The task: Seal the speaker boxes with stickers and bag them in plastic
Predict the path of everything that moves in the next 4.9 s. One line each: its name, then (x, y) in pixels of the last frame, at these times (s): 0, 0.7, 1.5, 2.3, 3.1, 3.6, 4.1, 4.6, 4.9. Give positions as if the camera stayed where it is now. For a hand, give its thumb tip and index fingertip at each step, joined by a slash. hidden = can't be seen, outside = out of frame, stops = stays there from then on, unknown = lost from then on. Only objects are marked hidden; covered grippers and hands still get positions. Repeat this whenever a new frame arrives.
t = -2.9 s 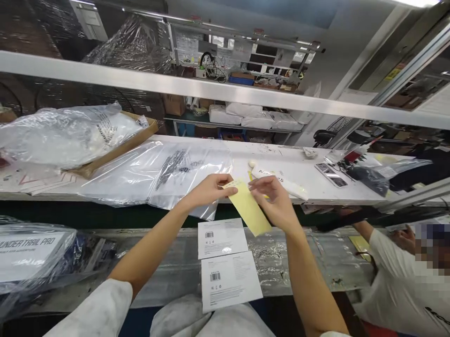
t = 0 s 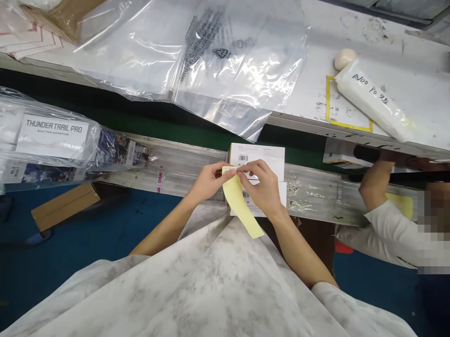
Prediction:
yellow sticker sheet: (240, 203) (226, 197) (200, 200) (283, 192) (341, 90) (328, 88) stops
long white packet with handwriting: (374, 100) (374, 100) (374, 100) (374, 100) (390, 85) (368, 99) (381, 100) stops
clear plastic bag: (239, 61) (239, 61) (239, 61) (239, 61) (239, 61) (239, 61) (239, 61) (218, 54) (212, 50)
left hand: (237, 170)/(237, 175) (223, 167)/(221, 175) (215, 170)/(212, 179) (269, 168)/(270, 172) (334, 97)/(327, 93) (120, 37)/(110, 32) (87, 8)/(95, 14) (109, 41)/(103, 29) (114, 43)/(106, 27)
right hand: (241, 173)/(237, 173) (252, 187)/(251, 190) (254, 200)/(252, 202) (286, 182)/(282, 180) (396, 104)/(405, 81) (379, 112)/(387, 88) (358, 88)/(342, 85) (235, 57)/(233, 65) (284, 17)/(280, 38)

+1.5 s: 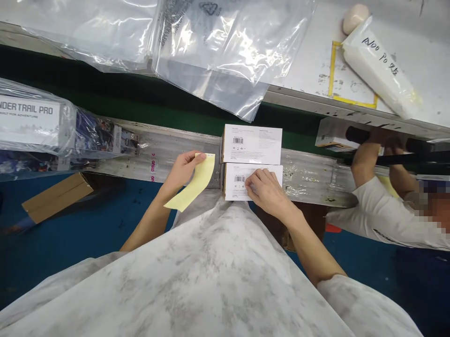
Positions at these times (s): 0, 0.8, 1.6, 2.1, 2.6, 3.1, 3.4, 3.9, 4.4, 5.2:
yellow sticker sheet: (193, 185) (279, 174) (348, 57) (334, 54) stops
long white packet with handwriting: (382, 67) (382, 67) (405, 49) (377, 68) (391, 68) stops
clear plastic bag: (229, 45) (229, 45) (229, 45) (229, 45) (229, 45) (210, 9) (202, 3) (213, 23) (247, 80) (258, 183)
left hand: (207, 153)/(205, 163) (265, 148)/(266, 153) (341, 65)/(333, 60) outside outside outside outside (75, 2)/outside outside (198, 162)/(219, 127)
right hand: (249, 184)/(247, 186) (283, 163)/(278, 161) (409, 72)/(423, 43) (388, 82)/(401, 53) (374, 43)/(354, 42) (224, 5)/(223, 20) outside (310, 5)/(302, 32) (273, 149)/(276, 143) (209, 195)/(203, 197)

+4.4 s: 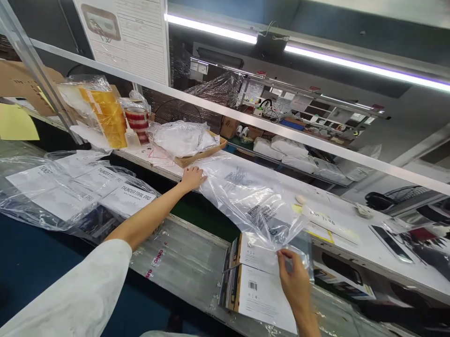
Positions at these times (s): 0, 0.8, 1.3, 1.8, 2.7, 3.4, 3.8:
clear plastic bag: (260, 213) (271, 293) (248, 330) outside outside outside outside
left hand: (206, 175)/(204, 171) (245, 247)/(249, 232) (228, 288)/(221, 287) (216, 286)/(212, 295) unknown
right hand: (279, 254)/(280, 252) (227, 298)/(220, 299) outside/(291, 303) (290, 317)/outside (288, 316)/(283, 328) outside outside

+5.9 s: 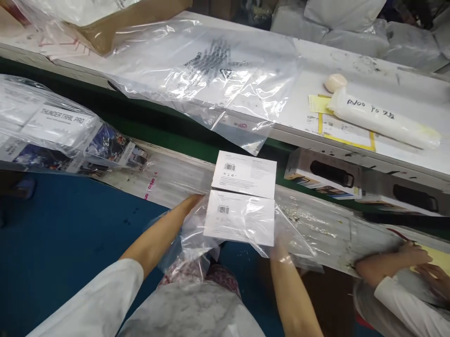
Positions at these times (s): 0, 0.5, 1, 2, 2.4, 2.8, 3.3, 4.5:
white speaker box: hidden (212, 262) (120, 194) (26, 164) stops
clear plastic bag: hidden (211, 279) (115, 206) (25, 168) stops
clear plastic bag: (186, 270) hidden hidden (51, 233) (160, 224) (221, 247) (229, 231) (238, 237)

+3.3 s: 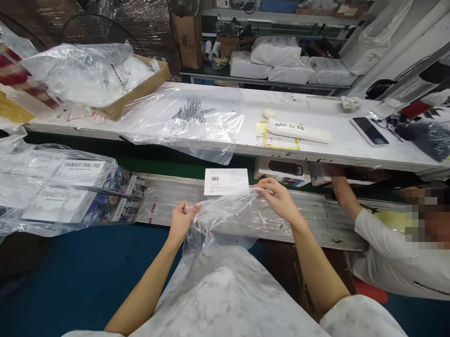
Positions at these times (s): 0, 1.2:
clear plastic bag: (221, 223) (230, 227)
left hand: (201, 206)/(188, 216) (194, 193)/(194, 201)
right hand: (256, 188)/(254, 193) (258, 196)/(261, 200)

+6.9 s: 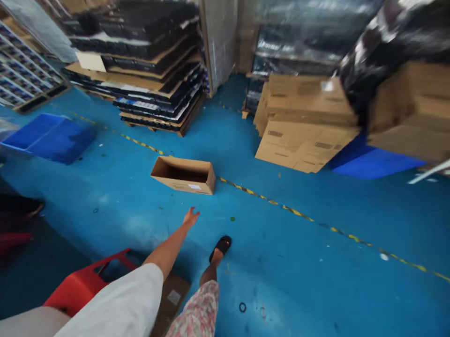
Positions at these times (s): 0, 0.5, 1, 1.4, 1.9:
narrow open cardboard carton: (184, 175) (191, 176) (288, 248) outside outside
left hand: (202, 204)/(200, 202) (222, 194)/(219, 192) (272, 272)/(274, 271) outside outside

